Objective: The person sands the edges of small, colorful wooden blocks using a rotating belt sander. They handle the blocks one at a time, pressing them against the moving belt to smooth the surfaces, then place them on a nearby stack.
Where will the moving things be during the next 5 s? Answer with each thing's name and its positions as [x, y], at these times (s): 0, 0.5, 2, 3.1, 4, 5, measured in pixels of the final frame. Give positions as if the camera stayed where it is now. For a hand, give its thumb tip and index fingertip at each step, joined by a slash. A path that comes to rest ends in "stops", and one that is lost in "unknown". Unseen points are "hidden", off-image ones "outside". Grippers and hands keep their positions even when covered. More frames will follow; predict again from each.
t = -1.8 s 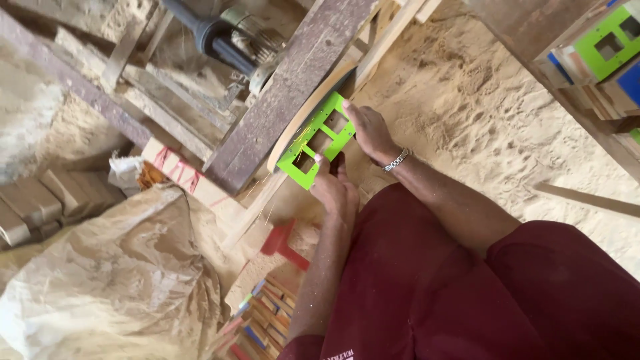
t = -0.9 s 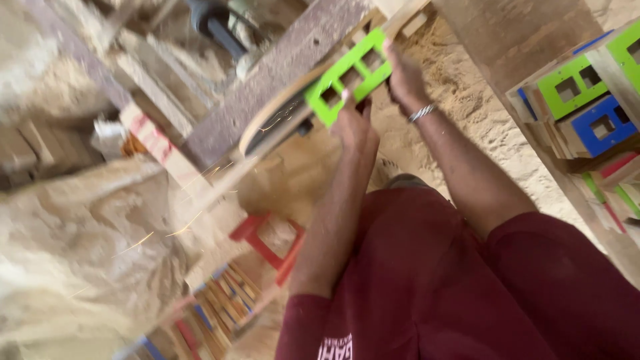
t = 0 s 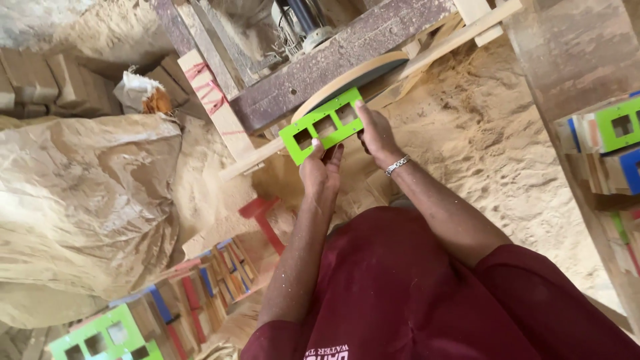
green-faced wooden block with three square holes: [323, 126] [358, 107] [364, 149] [386, 130] [450, 144] [357, 146]
left hand: [315, 142]/[314, 136] [354, 124]/[352, 120] [348, 148]/[364, 148] [374, 125]/[376, 132] [443, 153]/[431, 121] [344, 140]/[345, 143]
right hand: [361, 104]/[357, 126] [400, 83]/[395, 107] [374, 136]/[369, 151] [393, 109]/[396, 129] [470, 143]/[462, 114] [362, 126]/[370, 145]

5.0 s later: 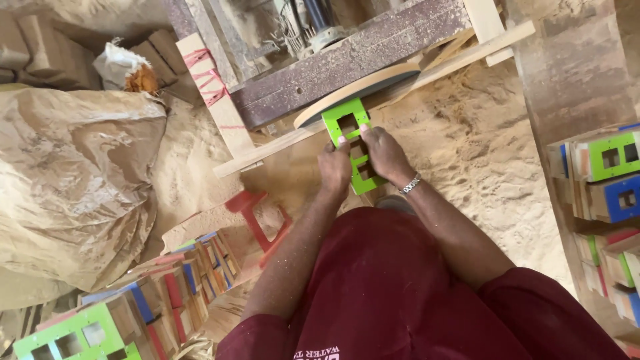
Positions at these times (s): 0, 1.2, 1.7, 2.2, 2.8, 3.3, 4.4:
green-faced wooden block with three square holes: [355, 145] [417, 102] [373, 176] [337, 144] [323, 99] [386, 71] [576, 130]
left hand: [343, 138]/[343, 142] [405, 96]/[404, 105] [395, 177]/[390, 171] [315, 153]/[324, 147] [306, 106]/[317, 108] [371, 83]/[381, 89] [568, 148]/[571, 155]
right hand: [363, 126]/[368, 145] [429, 83]/[418, 102] [388, 184]/[399, 155] [379, 131]/[362, 132] [358, 84]/[348, 94] [426, 57]/[411, 68] [586, 138]/[561, 115]

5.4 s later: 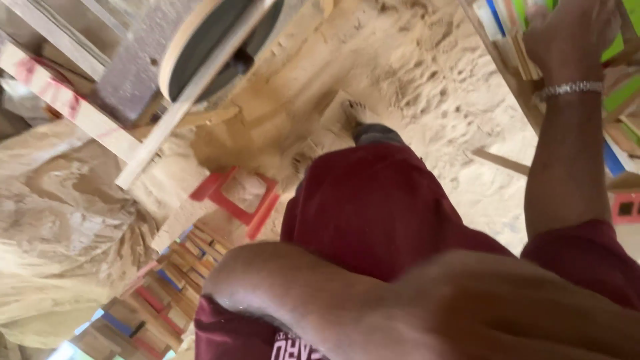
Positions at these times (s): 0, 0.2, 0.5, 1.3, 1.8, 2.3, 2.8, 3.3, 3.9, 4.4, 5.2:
green-faced wooden block with three square holes: [570, 20] [589, 3] [606, 0] stops
green-faced wooden block with three square holes and pale sides: [68, 353] [68, 353] [68, 353] [52, 334] [83, 302] [233, 181] [181, 119] [191, 114] [217, 78] [235, 43] outside
left hand: [545, 348]/[589, 337] [525, 326]/[558, 319] outside/[423, 307] [113, 296]/[85, 315] [175, 244]/[158, 276] [225, 194]/[230, 181] [186, 134]/[195, 130] [199, 135]/[205, 128] [217, 101]/[227, 98] [234, 71]/[245, 69] [281, 8]/[291, 13]
right hand: [549, 20]/outside [562, 6]/outside [414, 61]/[428, 31] [334, 112]/[340, 106] [211, 256]/[174, 222] [275, 169]/[262, 158] [219, 84]/[223, 105] [226, 74]/[230, 94] [258, 33]/[271, 65] outside/[286, 32] outside

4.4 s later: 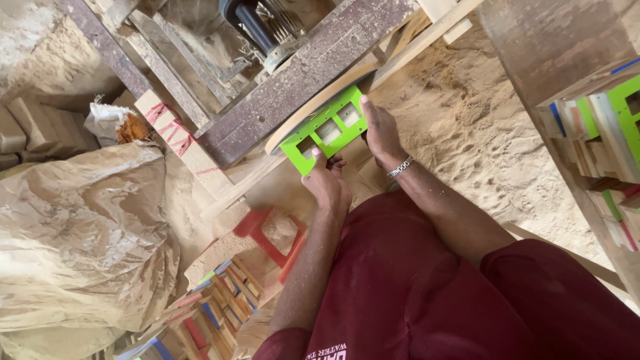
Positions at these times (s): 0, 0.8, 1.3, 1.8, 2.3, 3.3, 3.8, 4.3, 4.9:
green-faced wooden block with three square holes and pale sides: [326, 131] [379, 83] [417, 127] [316, 172] [291, 147] [416, 83] [373, 210] [329, 181] [350, 153]
left hand: [314, 149]/[322, 148] [362, 103]/[367, 106] [397, 139]/[377, 128] [312, 180]/[308, 176] [286, 162]/[291, 157] [401, 105]/[401, 102] [368, 193]/[361, 171] [313, 163]/[328, 157] [344, 142]/[349, 143]
right hand: [366, 97]/[364, 123] [420, 49]/[405, 69] [474, 83]/[443, 80] [364, 134]/[353, 139] [325, 114]/[331, 138] [460, 51]/[445, 66] [378, 189]/[383, 164] [335, 151]/[334, 171] [363, 125]/[367, 148]

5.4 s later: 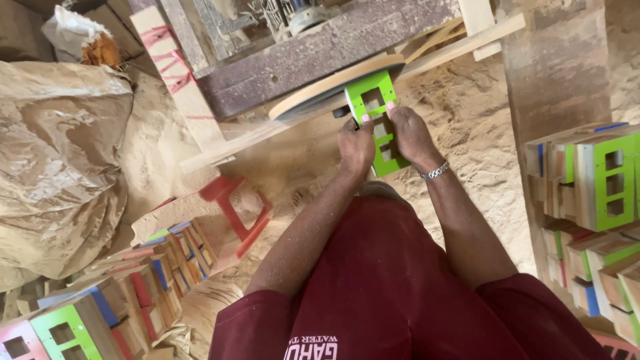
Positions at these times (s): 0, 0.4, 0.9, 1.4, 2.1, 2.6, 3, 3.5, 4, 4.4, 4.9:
green-faced wooden block with three square holes and pale sides: [379, 123] [401, 113] [335, 183] [278, 138] [340, 123] [388, 92] [409, 83] [458, 112] [383, 190] [310, 134] [329, 112]
left hand: [368, 115]/[364, 116] [393, 104]/[393, 106] [312, 186]/[310, 169] [268, 151]/[264, 142] [330, 137]/[323, 128] [379, 110]/[371, 105] [398, 99]/[387, 95] [432, 136]/[420, 110] [358, 211]/[353, 184] [298, 151]/[300, 141] [318, 130]/[312, 120]
right hand: [393, 101]/[384, 122] [419, 94]/[406, 114] [358, 186]/[371, 150] [322, 124]/[320, 143] [390, 102]/[374, 121] [440, 71]/[419, 88] [462, 63]/[442, 79] [524, 110]/[482, 103] [440, 212]/[406, 176] [354, 122]/[344, 137] [375, 93]/[363, 113]

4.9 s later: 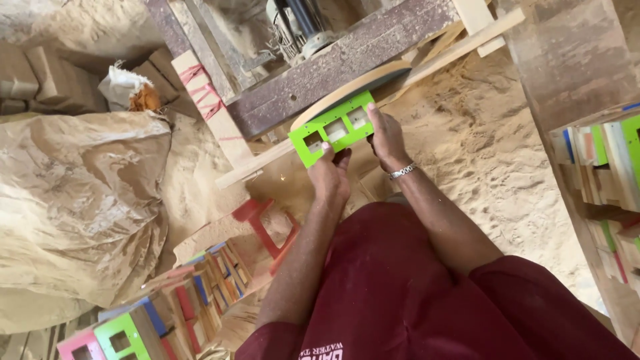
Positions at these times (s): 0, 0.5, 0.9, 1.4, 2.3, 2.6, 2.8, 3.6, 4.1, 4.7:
green-faced wooden block with three square holes and pale sides: [334, 128] [386, 111] [413, 148] [371, 174] [369, 157] [378, 149] [386, 145] [422, 121] [352, 170] [324, 122]
left hand: [325, 145]/[320, 138] [379, 127]/[369, 121] [383, 175]/[372, 164] [358, 166]/[365, 159] [357, 153]/[359, 155] [365, 145]/[368, 148] [374, 139]/[366, 142] [411, 119]/[400, 120] [344, 174]/[351, 174] [310, 128]/[318, 126]
right hand: [373, 106]/[365, 127] [430, 86]/[418, 104] [429, 147]/[447, 135] [382, 160]/[370, 164] [378, 141]/[375, 156] [389, 135]/[385, 150] [397, 127]/[391, 144] [433, 111]/[425, 127] [373, 187]/[392, 163] [356, 114]/[345, 119]

